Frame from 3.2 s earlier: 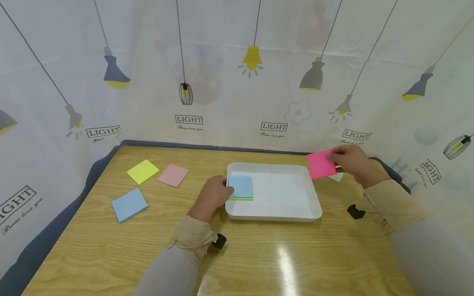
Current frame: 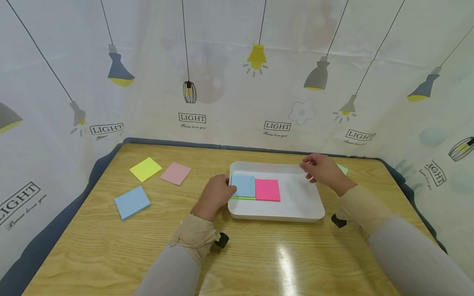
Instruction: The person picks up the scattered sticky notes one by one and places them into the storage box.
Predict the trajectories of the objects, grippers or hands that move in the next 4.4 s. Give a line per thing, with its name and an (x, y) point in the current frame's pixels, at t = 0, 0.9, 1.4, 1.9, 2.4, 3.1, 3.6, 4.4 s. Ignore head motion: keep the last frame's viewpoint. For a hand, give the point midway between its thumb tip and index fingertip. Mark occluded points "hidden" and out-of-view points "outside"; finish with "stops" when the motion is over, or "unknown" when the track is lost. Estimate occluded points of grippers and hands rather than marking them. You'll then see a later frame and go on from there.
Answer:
pale green sticky note pad: (342, 169) (332, 171) (330, 170) (329, 168) (331, 174) (334, 179) (335, 181) (335, 175)
right hand: (298, 164) (327, 160) (324, 161) (322, 165) (324, 170) (330, 173) (332, 172) (334, 161)

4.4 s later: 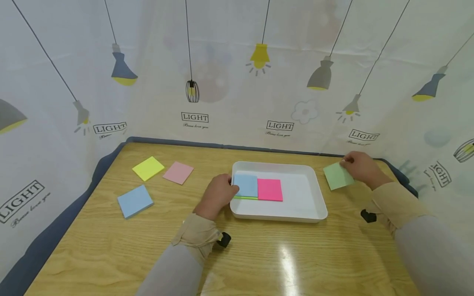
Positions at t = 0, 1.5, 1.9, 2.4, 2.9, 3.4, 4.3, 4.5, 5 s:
pale green sticky note pad: (338, 175) (265, 168) (255, 175) (247, 182) stops
right hand: (337, 161) (272, 159) (261, 165) (257, 171) (257, 172) (259, 174) (298, 168) (309, 170) (314, 176)

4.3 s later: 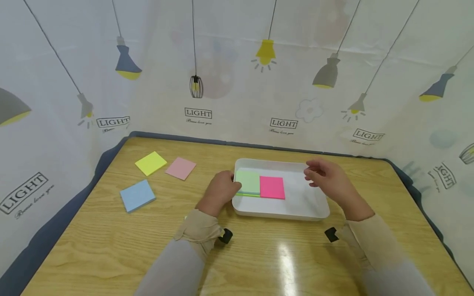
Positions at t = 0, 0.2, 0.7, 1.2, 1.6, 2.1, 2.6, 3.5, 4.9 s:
left hand: (238, 181) (238, 181) (238, 181) (238, 181) (238, 181) (238, 180) (226, 174) (214, 217) (209, 228)
right hand: (302, 167) (313, 169) (317, 175) (312, 182) stops

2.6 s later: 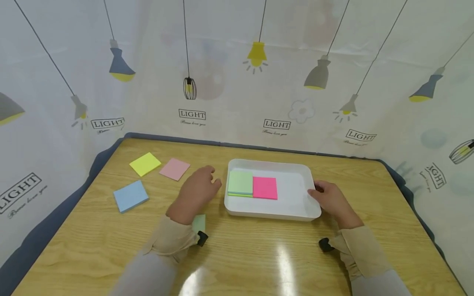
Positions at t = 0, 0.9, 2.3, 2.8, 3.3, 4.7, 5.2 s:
pale green sticky note pad: (198, 224) (194, 229) (194, 232) (193, 232) (208, 217) (262, 184) (267, 185)
left hand: (219, 174) (206, 217) (201, 228) (203, 223) (213, 207) (256, 175) (262, 177)

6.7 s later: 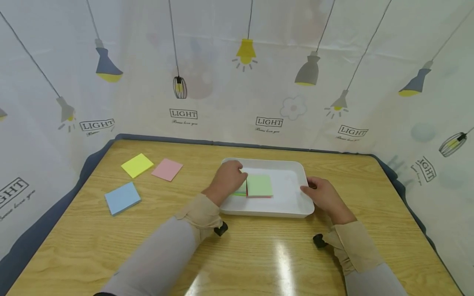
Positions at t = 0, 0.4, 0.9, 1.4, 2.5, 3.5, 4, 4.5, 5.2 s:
pale pink sticky note pad: (167, 169) (167, 169) (167, 169) (167, 169) (172, 167) (173, 176) (175, 177) (179, 177) (202, 164)
left hand: (244, 169) (233, 159) (198, 151) (179, 154) (179, 169) (177, 174) (178, 174) (181, 166) (202, 157)

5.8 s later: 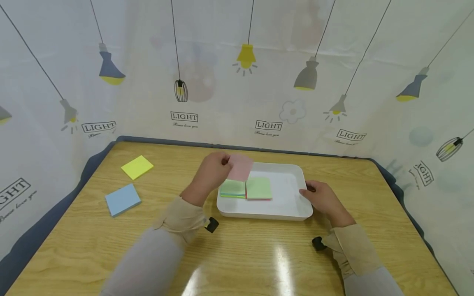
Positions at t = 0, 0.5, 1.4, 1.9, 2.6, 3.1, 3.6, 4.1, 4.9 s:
pale pink sticky note pad: (239, 168) (262, 178) (284, 185) (287, 188) (289, 192) stops
left hand: (234, 162) (254, 174) (276, 182) (277, 184) (280, 182) (276, 172) (247, 168) (204, 160) (151, 155)

